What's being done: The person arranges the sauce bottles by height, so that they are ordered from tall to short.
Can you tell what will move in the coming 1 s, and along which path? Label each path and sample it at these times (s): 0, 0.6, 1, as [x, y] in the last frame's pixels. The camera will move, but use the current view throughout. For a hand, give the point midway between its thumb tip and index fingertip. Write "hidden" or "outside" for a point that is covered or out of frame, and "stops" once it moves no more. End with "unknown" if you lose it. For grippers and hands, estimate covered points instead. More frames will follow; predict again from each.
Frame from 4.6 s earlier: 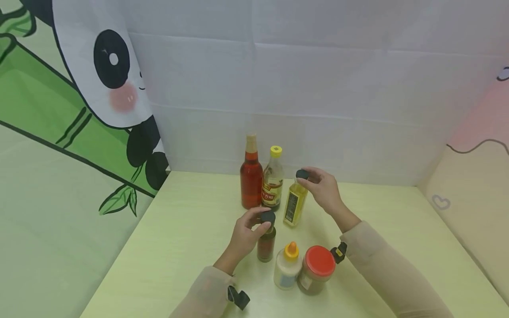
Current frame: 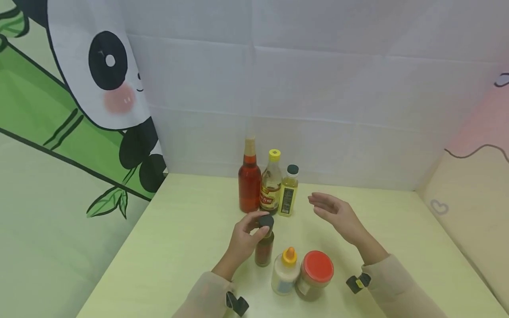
right hand: [305, 202] [309, 217] [310, 226]

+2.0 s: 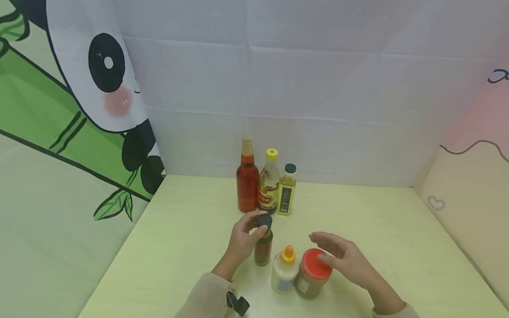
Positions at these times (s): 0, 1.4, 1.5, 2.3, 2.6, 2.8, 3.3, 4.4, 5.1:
small red sauce bottle with black cap: [263, 243] [263, 243] [263, 243] [263, 242] [263, 241] [264, 241] [264, 241] [278, 225] [287, 214]
left hand: [259, 219] [259, 218] [259, 218] [259, 218] [259, 219] [260, 219] [261, 218] [276, 200] [287, 190]
right hand: [307, 243] [306, 259] stops

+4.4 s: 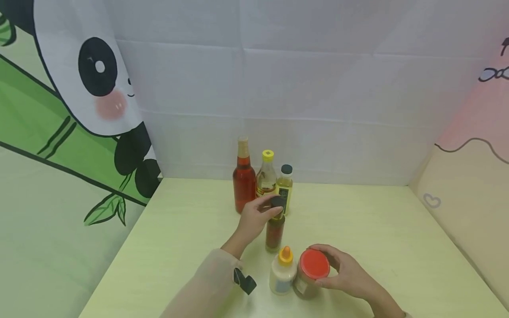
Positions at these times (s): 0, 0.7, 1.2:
small red sauce bottle with black cap: [275, 227] [284, 215] [289, 211]
left hand: [273, 201] [284, 191] [289, 185]

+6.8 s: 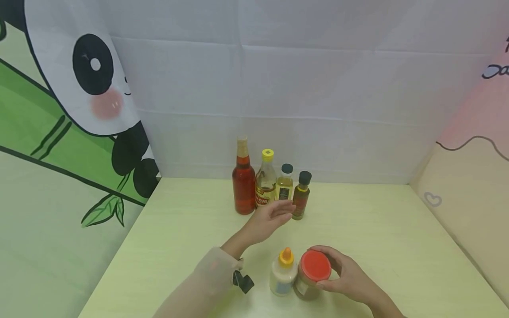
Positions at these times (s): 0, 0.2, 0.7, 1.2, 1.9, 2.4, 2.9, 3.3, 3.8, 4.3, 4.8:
white squeeze bottle with orange nozzle: [283, 273] [283, 273] [283, 273] [283, 273] [283, 273] [283, 274] [283, 273] [283, 273] [283, 273] [284, 270] [281, 260]
left hand: [284, 208] [284, 211] [282, 220] [280, 232] [282, 251] [282, 258] [281, 257] [282, 257] [282, 257] [282, 253] [280, 244]

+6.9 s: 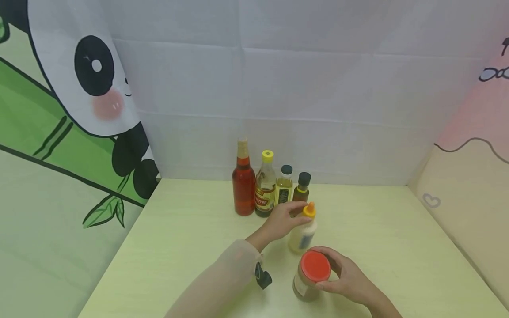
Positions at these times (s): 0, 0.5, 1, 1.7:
white squeeze bottle with orange nozzle: [303, 231] [308, 224] [315, 221] [316, 214]
left hand: [303, 211] [309, 205] [315, 203] [315, 197]

